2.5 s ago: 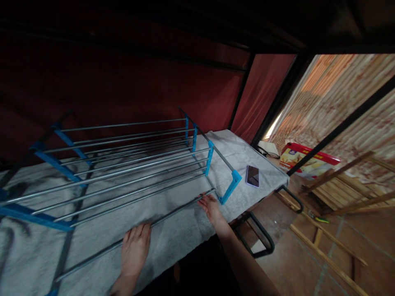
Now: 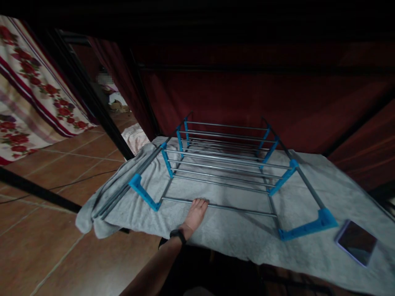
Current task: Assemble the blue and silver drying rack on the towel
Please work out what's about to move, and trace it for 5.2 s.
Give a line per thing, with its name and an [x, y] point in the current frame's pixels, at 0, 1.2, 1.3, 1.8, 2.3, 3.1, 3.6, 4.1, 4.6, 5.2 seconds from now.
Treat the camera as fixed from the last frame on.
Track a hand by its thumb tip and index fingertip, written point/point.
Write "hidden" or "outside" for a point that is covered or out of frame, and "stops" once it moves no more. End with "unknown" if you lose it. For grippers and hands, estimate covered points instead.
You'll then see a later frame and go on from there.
silver metal rod: [217, 206] [210, 204] [214, 203] [217, 196] [227, 177] [198, 180] [213, 184] [221, 200] [221, 202] [216, 205]
left hand: [204, 208]/[210, 205] [202, 207]/[208, 202] [202, 206]/[207, 201] [201, 201]/[203, 195] [220, 183]/[221, 177] [194, 181]/[199, 174] [221, 187]/[222, 181] [231, 206]/[234, 202] [210, 204]/[215, 203] [191, 203]/[198, 198]

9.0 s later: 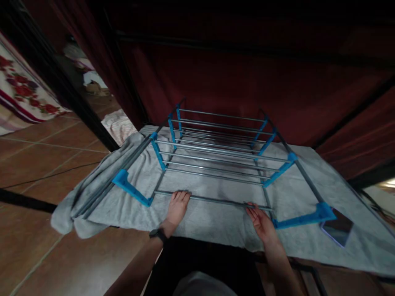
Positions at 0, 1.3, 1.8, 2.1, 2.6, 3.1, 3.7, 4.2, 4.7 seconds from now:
silver metal rod: [210, 200] [210, 197] [209, 197] [209, 197] [210, 197] [205, 192] [194, 197] [199, 162] [221, 188]
left hand: [186, 200]/[191, 196] [188, 199]/[191, 193] [188, 199]/[190, 194] [188, 199]/[190, 194] [189, 199]/[191, 194] [190, 195]/[193, 187] [198, 202]/[190, 186] [203, 186]/[206, 180] [222, 194]/[224, 186]
right hand: [255, 208]/[255, 206] [254, 204]/[255, 205] [254, 204]/[255, 204] [254, 204]/[255, 205] [254, 204]/[256, 205] [253, 200]/[252, 201] [245, 201]/[244, 203] [234, 207]/[229, 206] [261, 198]/[258, 192]

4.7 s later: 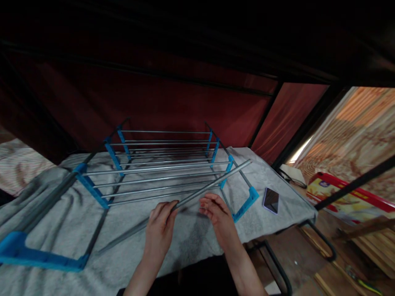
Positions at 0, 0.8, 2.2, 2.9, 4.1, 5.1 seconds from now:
silver metal rod: [176, 206] [192, 201] [170, 210] [173, 210] [173, 222] [173, 222]
left hand: [177, 212]/[178, 203] [184, 208]/[186, 200] [171, 214]/[172, 207] [166, 216]/[168, 211] [150, 233]/[155, 225] [148, 235]/[156, 226]
right hand: [209, 203]/[208, 198] [231, 189]/[231, 185] [204, 200]/[205, 199] [212, 197]/[212, 200] [212, 213]/[212, 212] [212, 213]/[212, 212]

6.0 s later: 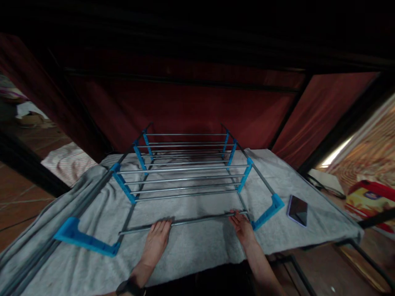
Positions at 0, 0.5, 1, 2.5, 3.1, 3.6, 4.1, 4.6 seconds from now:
silver metal rod: [190, 221] [190, 221] [190, 221] [193, 216] [177, 211] [196, 205] [196, 213] [192, 215]
left hand: [166, 230]/[172, 224] [169, 230]/[174, 224] [172, 230]/[174, 225] [185, 234]/[187, 226] [180, 215]/[184, 209] [197, 211]/[200, 200] [196, 216]/[200, 209] [186, 218]/[186, 217]
right hand: [235, 213]/[237, 213] [235, 211]/[237, 215] [234, 211]/[236, 214] [216, 213]/[219, 212] [207, 215]/[202, 218] [222, 209]/[220, 203] [233, 200]/[231, 200] [235, 204]/[237, 204]

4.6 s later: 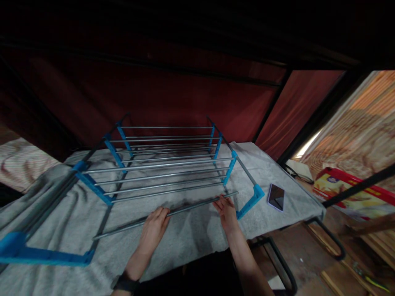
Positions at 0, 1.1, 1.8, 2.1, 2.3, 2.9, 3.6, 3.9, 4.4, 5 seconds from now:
silver metal rod: [177, 212] [182, 219] stops
left hand: [170, 216]/[170, 215] [170, 229]/[171, 221] [171, 229]/[172, 222] [171, 229]/[172, 222] [170, 229]/[172, 222] [171, 229]/[172, 221] [172, 228]/[172, 219] stops
right hand: [220, 197]/[222, 198] [221, 205]/[223, 207] [222, 205]/[223, 207] [222, 205]/[223, 207] [222, 204]/[223, 207] [221, 204]/[222, 206] [221, 204]/[222, 206] [221, 204]/[222, 206] [221, 204]/[223, 206] [213, 207]/[213, 207]

